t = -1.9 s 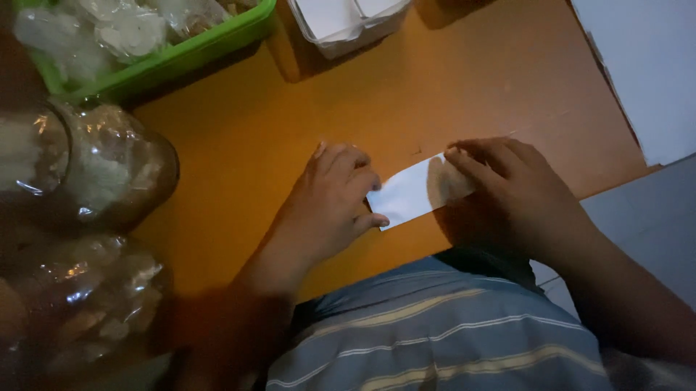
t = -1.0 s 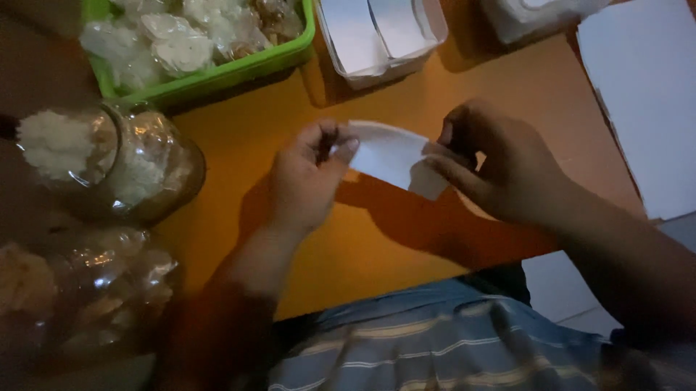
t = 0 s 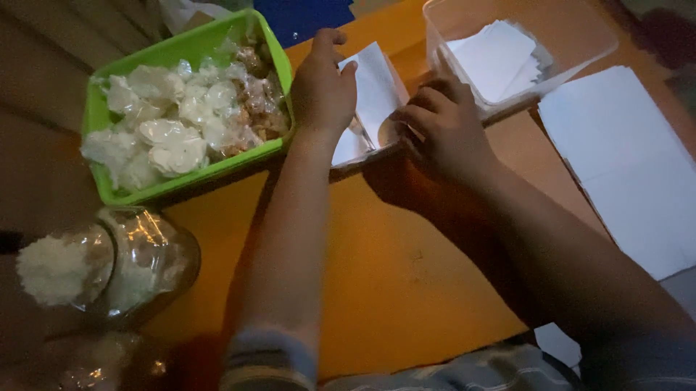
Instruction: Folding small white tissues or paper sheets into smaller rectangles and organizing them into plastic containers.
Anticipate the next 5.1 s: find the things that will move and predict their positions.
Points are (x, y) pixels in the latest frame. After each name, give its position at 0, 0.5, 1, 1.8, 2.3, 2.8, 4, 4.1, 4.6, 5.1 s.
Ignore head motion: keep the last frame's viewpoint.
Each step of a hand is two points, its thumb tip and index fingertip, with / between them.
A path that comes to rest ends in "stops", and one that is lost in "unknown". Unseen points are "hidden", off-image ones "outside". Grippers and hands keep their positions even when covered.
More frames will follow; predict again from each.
small folded white paper: (374, 89) (373, 96) (381, 104) (384, 100) (391, 108) stops
creased white paper sheet: (618, 168) (618, 168) (618, 168) (618, 168) (618, 168) (618, 168) (604, 163) (604, 163) (601, 165) (612, 163)
left hand: (353, 61)/(345, 41) (347, 75)/(348, 50) (377, 94)/(371, 77) (365, 80)/(378, 66) (528, 173)/(550, 160) (619, 183)/(640, 163) (617, 217)/(632, 174) (615, 217)/(631, 176) (611, 215)/(630, 180) (619, 211)/(631, 183)
right hand: (395, 122)/(394, 114) (389, 127)/(397, 122) (390, 138)/(396, 130) (392, 137)/(399, 126) (604, 200)/(611, 167) (649, 265)/(693, 226) (677, 237)/(673, 227) (679, 236)/(673, 227) (676, 233)/(669, 228) (660, 238)/(692, 224)

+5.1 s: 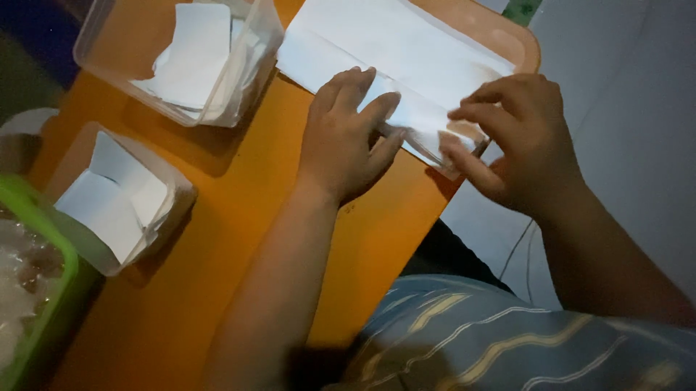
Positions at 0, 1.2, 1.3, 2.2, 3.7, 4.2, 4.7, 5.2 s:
creased white paper sheet: (389, 74) (397, 74) (398, 74) (407, 76) (275, 313) (272, 322) (231, 335) (263, 332)
left hand: (401, 133)/(394, 100) (394, 122)/(393, 99) (395, 123)/(393, 99) (310, 112)/(337, 84) (225, 383)/(190, 367) (207, 385)/(199, 381) outside outside
right hand: (439, 142)/(452, 115) (456, 160)/(456, 146) (455, 154)/(454, 142) (525, 144)/(520, 140) (311, 279)/(263, 256) (299, 313)/(247, 282) (262, 265)/(229, 265) (311, 307)/(303, 292)

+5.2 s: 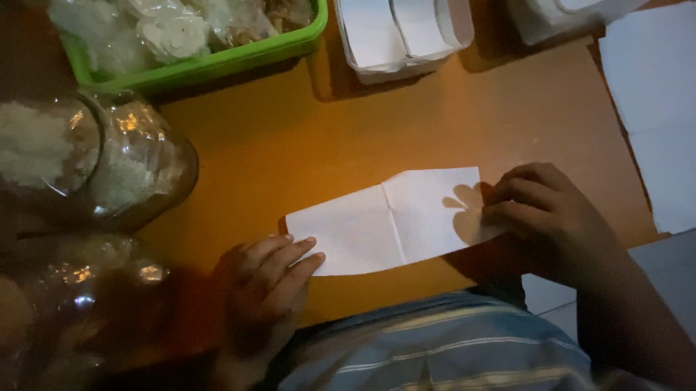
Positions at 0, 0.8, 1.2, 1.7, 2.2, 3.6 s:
creased white paper sheet: (393, 220) (395, 236) (394, 226) (390, 225) (393, 220) (384, 243)
left hand: (306, 256)/(319, 253) (366, 267)/(350, 232) (376, 256)/(358, 207) (389, 258)/(364, 200) (355, 256)/(327, 200) (309, 283)/(313, 280)
right hand: (487, 230)/(484, 214) (457, 237)/(455, 200) (421, 247)/(428, 181) (409, 254)/(410, 187) (447, 228)/(465, 162) (489, 255)/(485, 235)

